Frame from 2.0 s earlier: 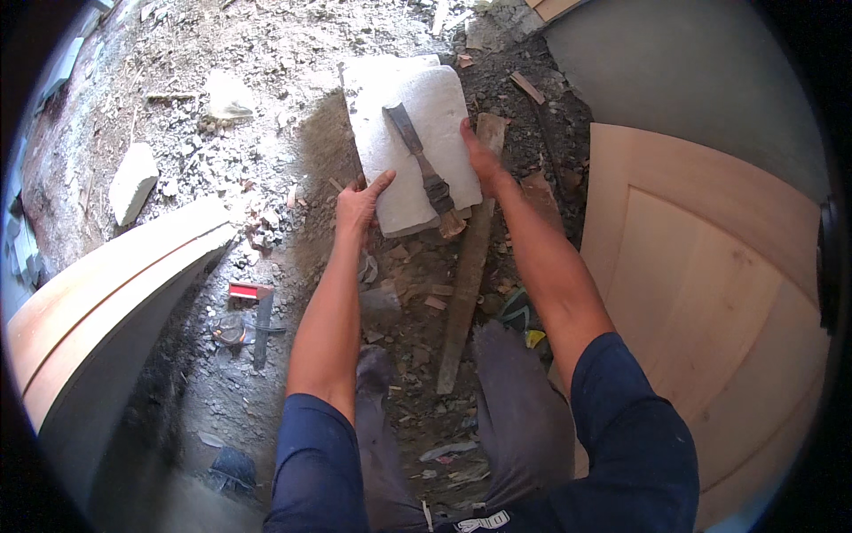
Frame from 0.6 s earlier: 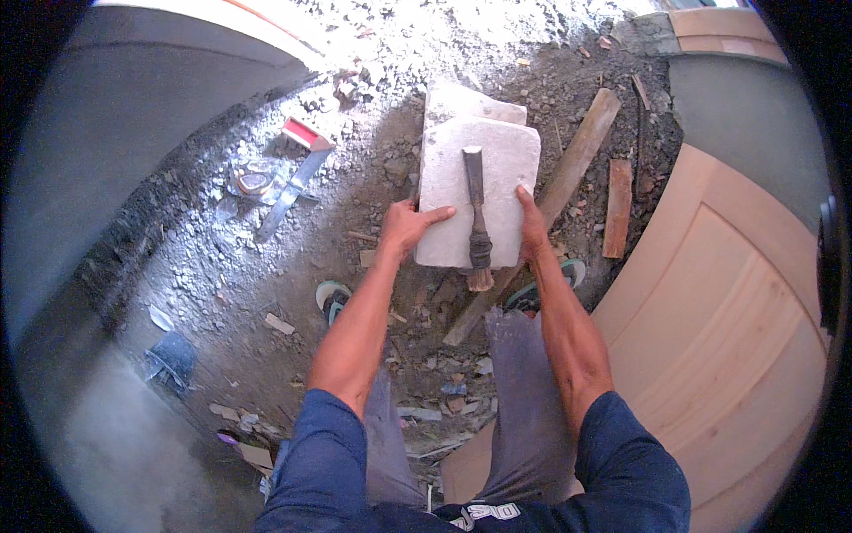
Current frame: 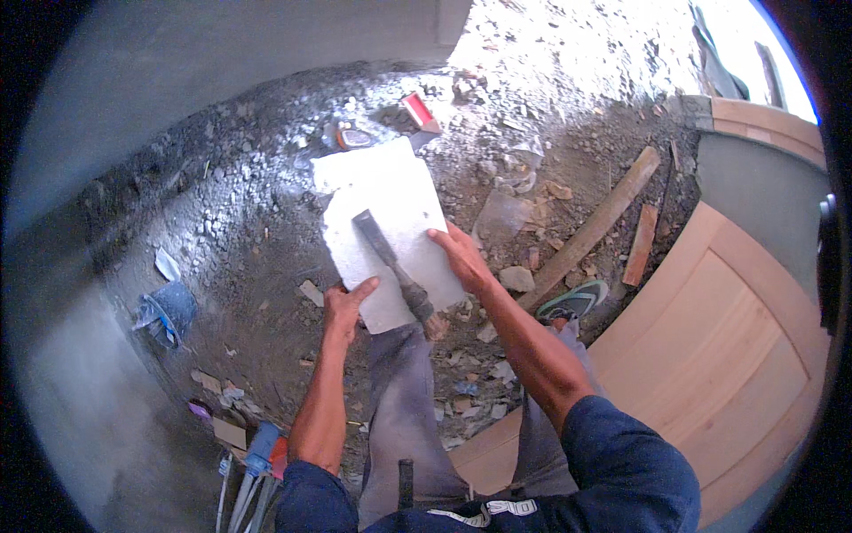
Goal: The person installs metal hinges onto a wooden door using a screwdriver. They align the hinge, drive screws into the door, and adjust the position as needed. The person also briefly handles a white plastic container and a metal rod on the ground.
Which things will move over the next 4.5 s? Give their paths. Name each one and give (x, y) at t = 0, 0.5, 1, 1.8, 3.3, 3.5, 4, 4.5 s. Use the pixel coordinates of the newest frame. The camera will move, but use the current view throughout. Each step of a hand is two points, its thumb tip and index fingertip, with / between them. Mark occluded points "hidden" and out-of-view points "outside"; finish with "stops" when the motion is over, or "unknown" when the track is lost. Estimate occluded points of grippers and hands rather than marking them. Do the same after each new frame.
white foam block stack: (386, 233) (285, 246) (284, 242) (331, 228) stops
chisel with wrapped handle: (398, 273) (291, 275) (290, 279) (313, 286) hidden hidden hidden hidden
long wooden plank: (588, 236) (588, 236) (588, 236) (582, 243) (619, 182) (620, 178) (593, 171) (589, 164)
ribbed metal rod: (667, 193) (667, 193) (667, 193) (667, 193) (667, 193) (667, 193) (664, 189) (650, 197)
left hand: (376, 280)/(368, 280) (290, 284)/(289, 288) (290, 282)/(289, 288) (367, 370)/(361, 376) (568, 211)/(566, 186) (560, 210)/(558, 188) (539, 202)/(539, 180) (535, 200)/(533, 179)
right hand: (434, 230)/(431, 218) (314, 239)/(319, 223) (307, 245)/(328, 222) (545, 257)/(571, 270) (581, 192)/(570, 182) (581, 197)/(569, 192) (647, 208)/(656, 212) (628, 216)/(635, 217)

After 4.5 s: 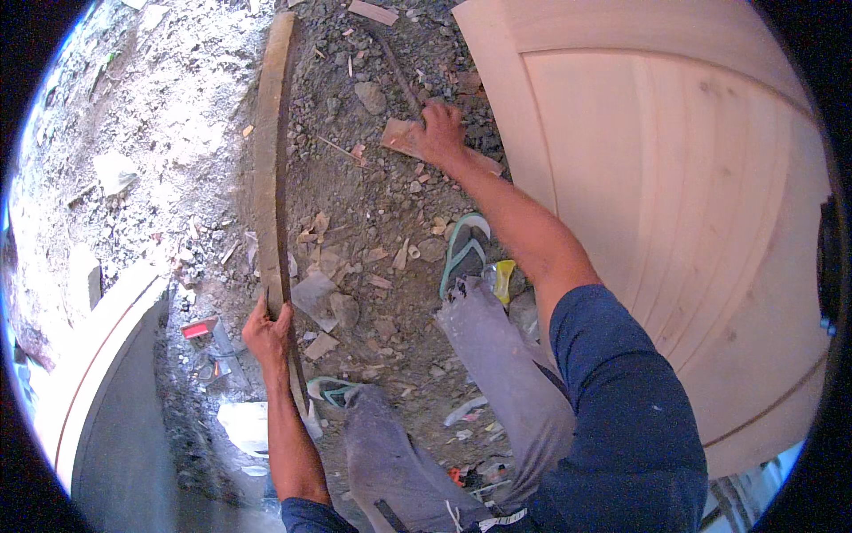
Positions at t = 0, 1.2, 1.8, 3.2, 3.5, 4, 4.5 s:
long wooden plank: (272, 220) (290, 221) (331, 196) (301, 206) (308, 198) (352, 201) (374, 196)
ribbed metal rod: (403, 83) (428, 197) (428, 192) (420, 168) (410, 175) (431, 250) (463, 204)
short reddish wood board: (437, 148) (393, 236) stops
left hand: (286, 304)/(268, 291) (292, 296)/(278, 289) (309, 278)/(294, 262) (285, 291)/(270, 274) (290, 281)/(275, 271) (330, 266)/(313, 259) (357, 244)/(342, 235)
right hand: (409, 130)/(422, 114) (423, 233)/(435, 224) (448, 236)/(455, 225) (428, 206)/(434, 190) (418, 218)/(422, 207) (459, 294)/(464, 289) (479, 257)/(488, 256)

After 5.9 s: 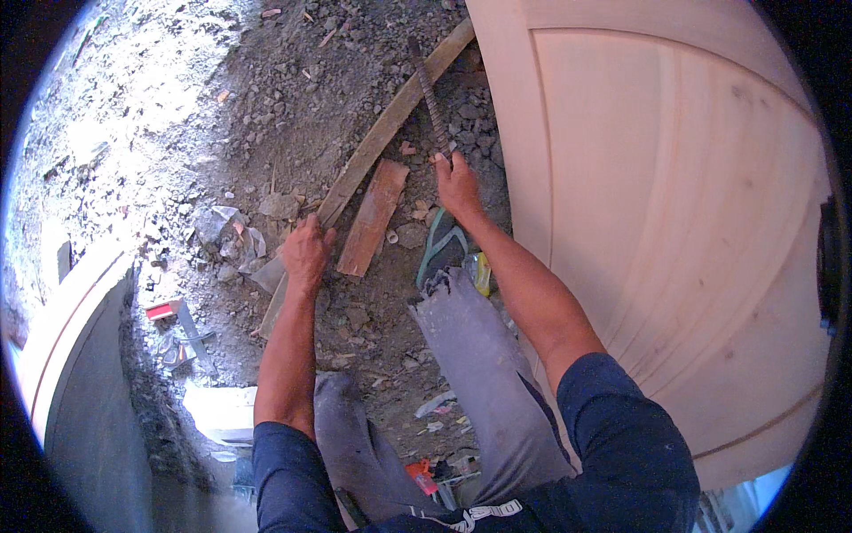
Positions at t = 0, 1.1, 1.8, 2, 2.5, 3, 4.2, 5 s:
ribbed metal rod: (433, 109) (441, 74) (448, 66) (438, 71) (427, 85) (430, 131) (210, 303) (210, 303)
left hand: (332, 231)/(314, 223) (334, 219)/(317, 212) (329, 225)/(312, 221) (338, 220)/(320, 214) (331, 222)/(315, 215) (335, 217)/(317, 214) (246, 423)/(269, 409) outside
right hand: (438, 154)/(447, 158) (441, 120)/(449, 133) (445, 113)/(445, 125) (448, 117)/(454, 130) (438, 134)/(438, 149) (440, 186)/(447, 200) (270, 426)/(274, 403) outside

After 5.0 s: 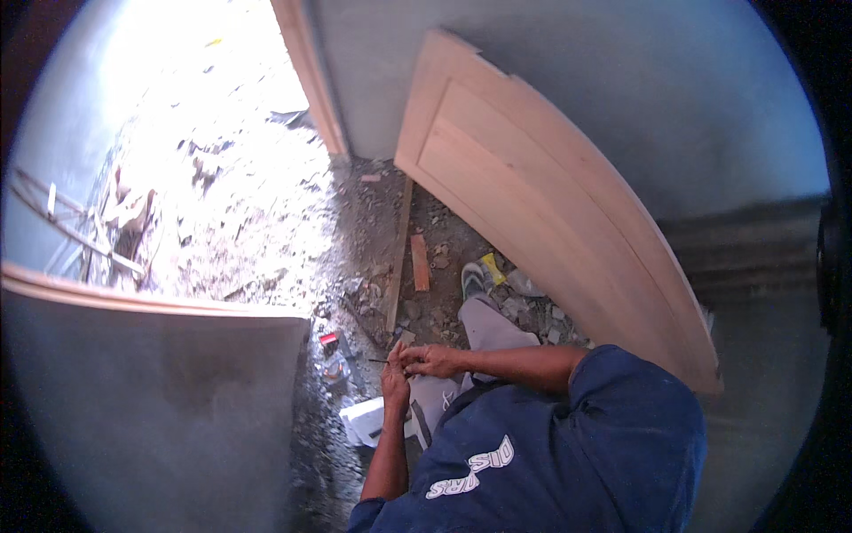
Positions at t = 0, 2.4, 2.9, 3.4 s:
right hand: (407, 371)/(398, 363) (566, 326)/(561, 326) (557, 323)/(554, 323) (547, 329)/(543, 327)

